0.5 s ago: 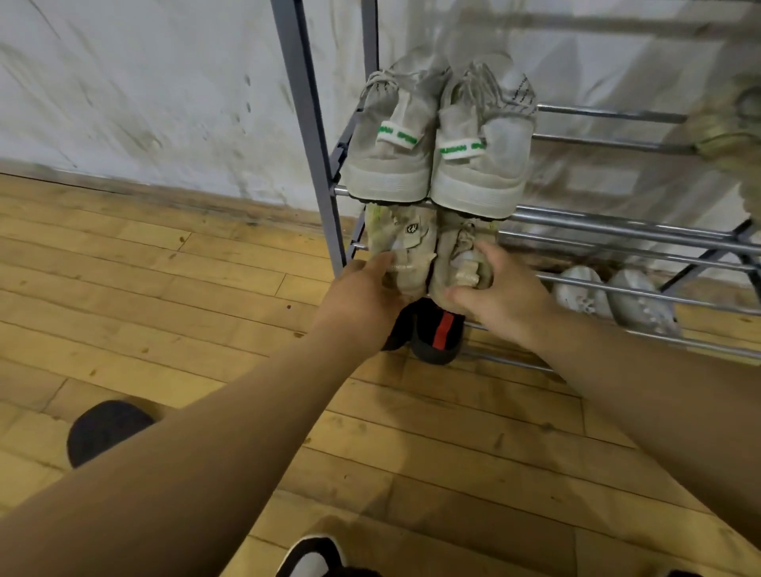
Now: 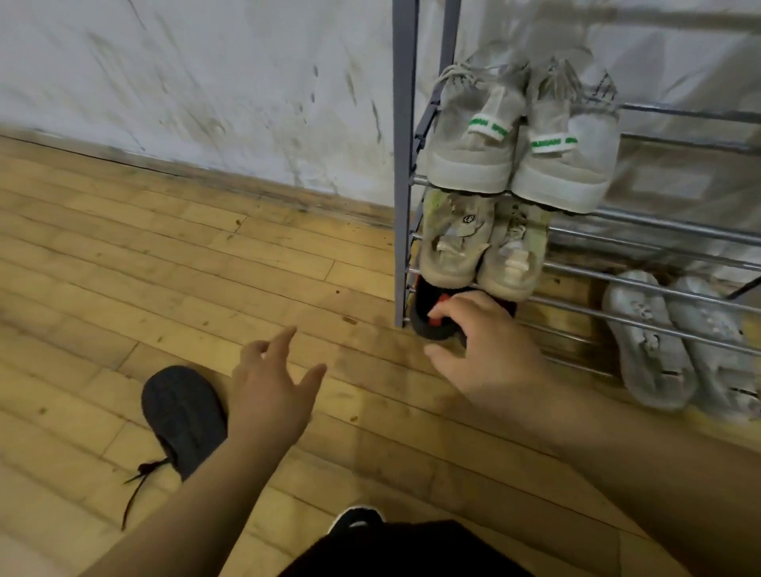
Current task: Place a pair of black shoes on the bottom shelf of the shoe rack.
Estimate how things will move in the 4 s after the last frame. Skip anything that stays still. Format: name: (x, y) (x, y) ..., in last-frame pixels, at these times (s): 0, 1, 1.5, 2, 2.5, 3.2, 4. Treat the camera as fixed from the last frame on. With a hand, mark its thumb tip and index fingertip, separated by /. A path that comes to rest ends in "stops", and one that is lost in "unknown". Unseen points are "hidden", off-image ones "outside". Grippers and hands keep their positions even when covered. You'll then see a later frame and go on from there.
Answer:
black sneaker with orange marks: (188, 422) hidden hidden hidden hidden outside outside
right hand: (425, 344)/(430, 310) (369, 9)/outside unknown

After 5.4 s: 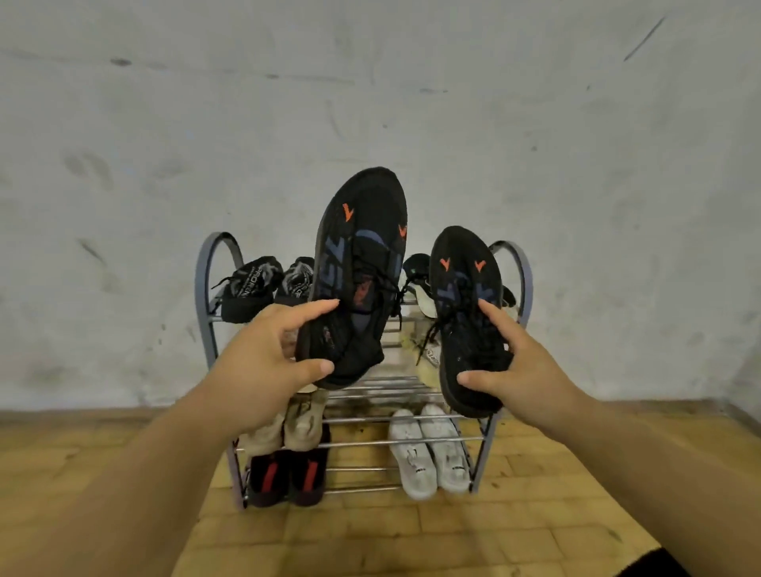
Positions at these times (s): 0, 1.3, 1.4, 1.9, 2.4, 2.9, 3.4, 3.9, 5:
black sneaker with orange marks: (356, 276) (326, 472) (325, 470) (322, 441) (321, 441) (331, 440) (337, 439) (377, 436) (426, 406)
black sneaker with orange marks: (468, 319) (422, 450) (405, 438) (385, 401) (390, 403) (435, 399) (450, 400) (454, 405) (466, 408)
left hand: (331, 366)/(345, 302) (306, 492)/(331, 457) (308, 491)/(329, 457) (312, 464)/(325, 427) (313, 468)/(322, 429) (324, 464)/(333, 426) (333, 459)/(337, 422) (375, 461)/(370, 424) (447, 437)/(426, 408)
right hand: (457, 374)/(476, 298) (426, 477)/(421, 427) (409, 460)/(407, 416) (382, 452)/(391, 410) (402, 455)/(386, 430) (456, 439)/(439, 421) (452, 454)/(441, 426) (472, 484)/(454, 437) (492, 454)/(477, 406)

